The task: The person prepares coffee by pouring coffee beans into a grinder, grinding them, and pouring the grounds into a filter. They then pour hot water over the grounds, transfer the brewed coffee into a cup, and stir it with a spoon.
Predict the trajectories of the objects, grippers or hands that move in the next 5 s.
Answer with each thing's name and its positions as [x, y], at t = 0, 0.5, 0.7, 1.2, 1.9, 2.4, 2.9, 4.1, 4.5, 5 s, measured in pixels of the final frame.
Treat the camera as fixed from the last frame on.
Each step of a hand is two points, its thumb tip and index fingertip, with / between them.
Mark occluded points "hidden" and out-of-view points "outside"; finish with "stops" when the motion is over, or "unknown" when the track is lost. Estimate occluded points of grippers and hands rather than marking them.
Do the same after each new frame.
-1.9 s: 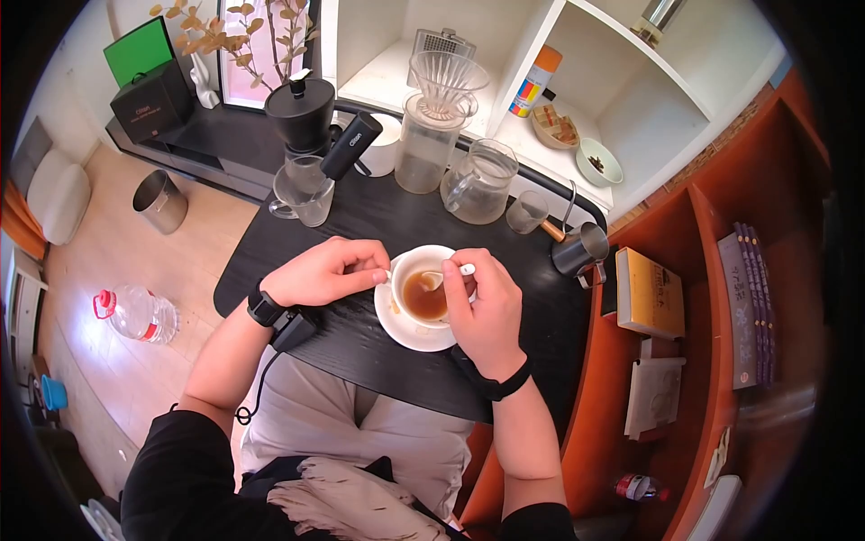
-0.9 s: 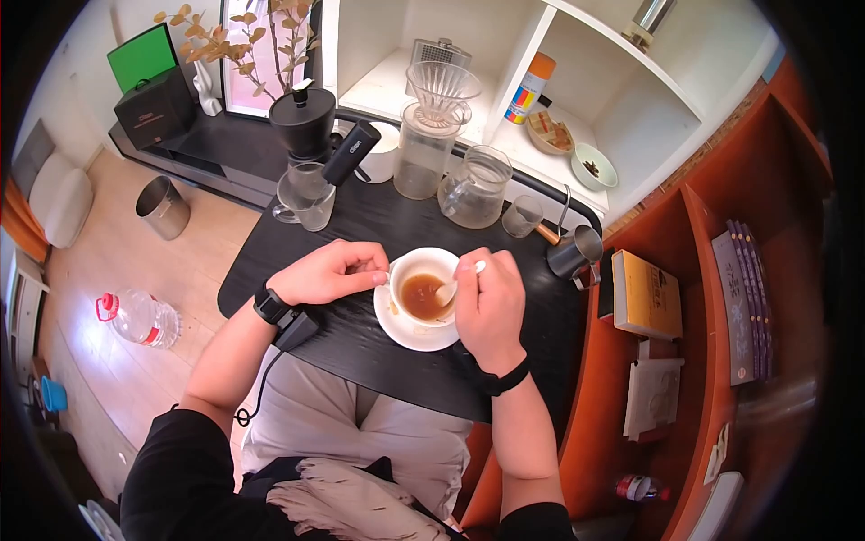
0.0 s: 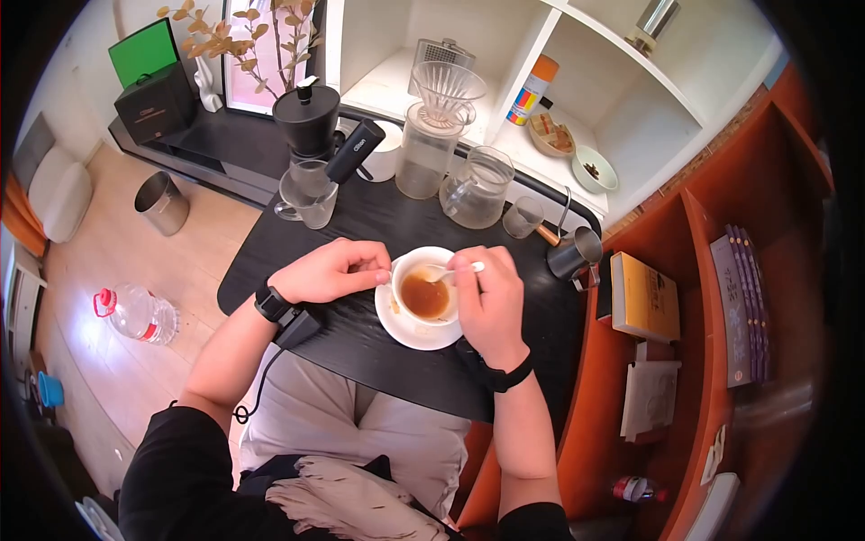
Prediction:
small white spoon: [451, 272] [433, 284] [463, 276] [444, 275] [459, 272] [443, 287] [461, 287] [461, 276] [458, 273] [478, 279]
right hand: [459, 260]/[456, 266] [446, 270]/[445, 280] [462, 259]/[461, 268] [451, 262]/[451, 272] [462, 256]/[460, 268] [447, 266]/[446, 278] [455, 262]/[458, 273] [459, 256]/[461, 270] [458, 256]/[460, 273] [491, 244]/[485, 271]

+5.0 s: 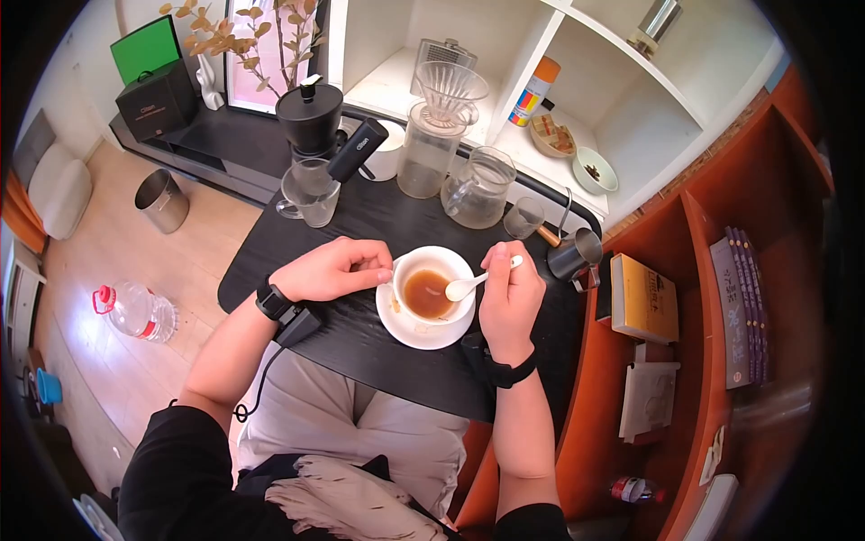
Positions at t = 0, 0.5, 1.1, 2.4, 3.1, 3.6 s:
small white spoon: [480, 279] [474, 272] [448, 278] [458, 286] [446, 286] [442, 287]
right hand: [493, 244]/[486, 271] [490, 248]/[482, 264] [448, 263]/[449, 269] [462, 261]/[460, 272] [448, 266]/[449, 278] [443, 270]/[446, 280]

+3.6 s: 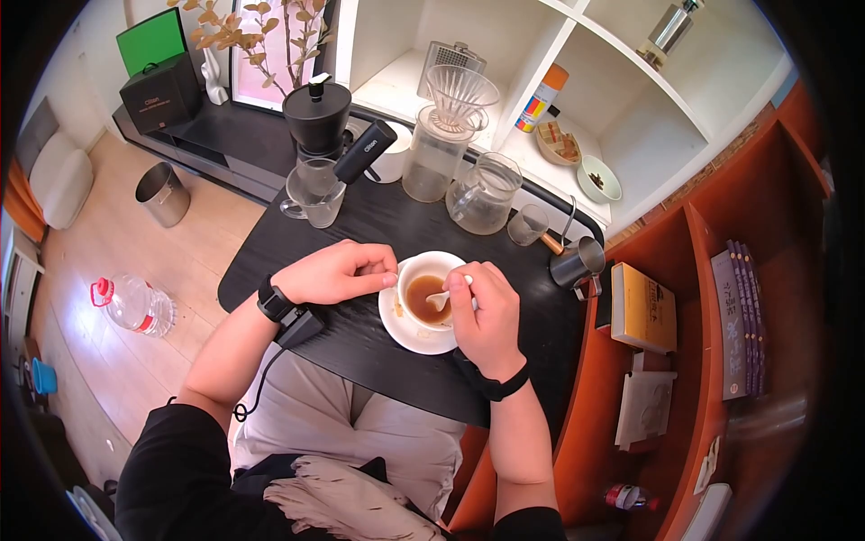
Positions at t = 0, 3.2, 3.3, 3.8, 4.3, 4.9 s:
small white spoon: [447, 293] [447, 297] [446, 299] [444, 303] [442, 314] [435, 317]
right hand: [449, 276]/[451, 286] [446, 278]/[452, 293] [446, 280]/[454, 297] [439, 282]/[451, 301] [418, 293]/[434, 305] [411, 298]/[432, 308]

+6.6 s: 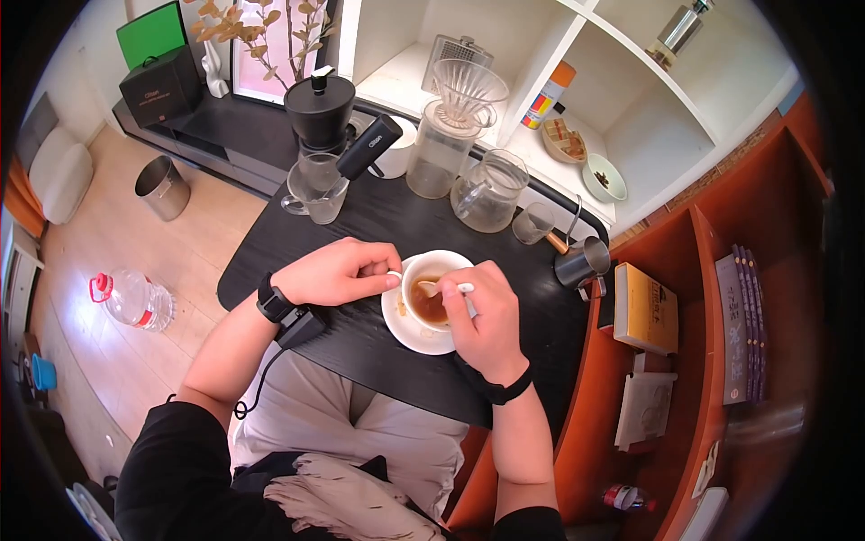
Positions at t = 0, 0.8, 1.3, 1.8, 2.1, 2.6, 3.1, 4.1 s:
small white spoon: [442, 288] [451, 284] [467, 292] [459, 282] [463, 289] [454, 292] [454, 296] [460, 288]
right hand: [446, 285]/[444, 293] [459, 275]/[457, 287] [466, 274]/[463, 283] [467, 271]/[464, 282] [465, 273]/[462, 282] [461, 276]/[460, 288] [452, 281]/[457, 287] [470, 267]/[471, 281]

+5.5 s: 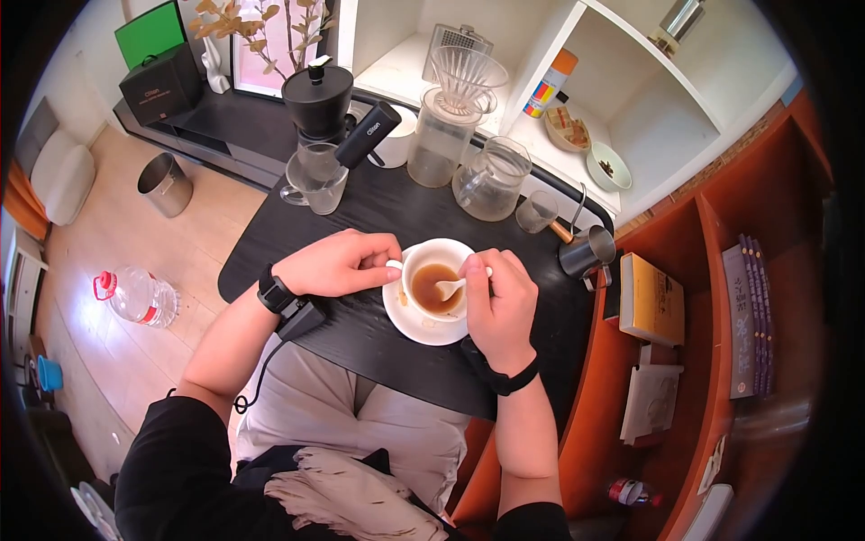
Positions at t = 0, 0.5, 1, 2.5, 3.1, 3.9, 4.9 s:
left hand: [396, 275]/[391, 269] [398, 270]/[394, 270] [398, 270]/[390, 272] [377, 238]/[339, 239] [372, 237]/[333, 236] [373, 226]/[332, 231] [377, 225]/[333, 234]
right hand: [467, 257]/[468, 276] [468, 258]/[467, 276] [467, 259]/[467, 274] [463, 260]/[465, 278] [462, 261]/[465, 275] [457, 264]/[463, 280] [449, 267]/[459, 287]

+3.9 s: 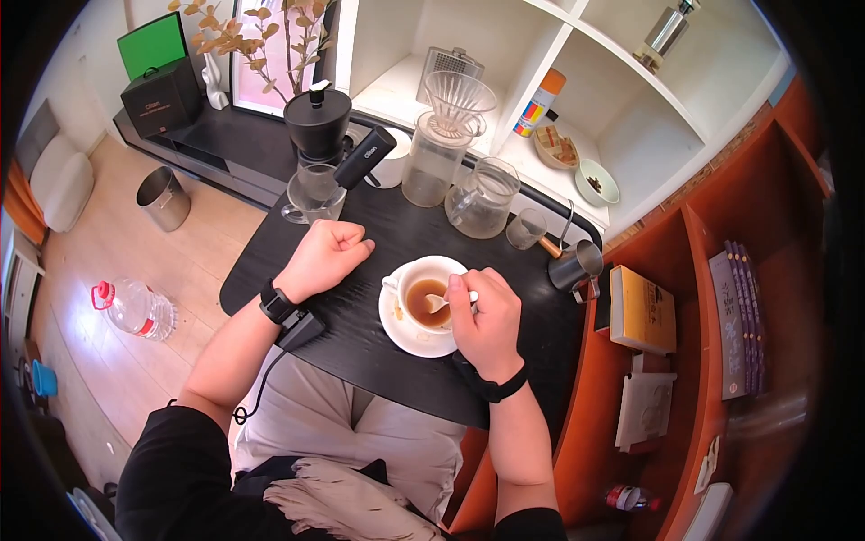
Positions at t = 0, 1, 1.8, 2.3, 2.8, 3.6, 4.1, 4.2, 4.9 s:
small white spoon: [447, 300] [447, 306] [442, 291] [441, 300] [440, 306] [434, 306] [431, 308] [430, 308] [440, 306]
right hand: [449, 279]/[455, 294] [441, 282]/[451, 300] [448, 279]/[448, 288] [444, 284]/[446, 294] [447, 283]/[449, 304] [444, 290]/[445, 308] [433, 295]/[441, 309] [431, 297]/[440, 309] [422, 299]/[433, 309]

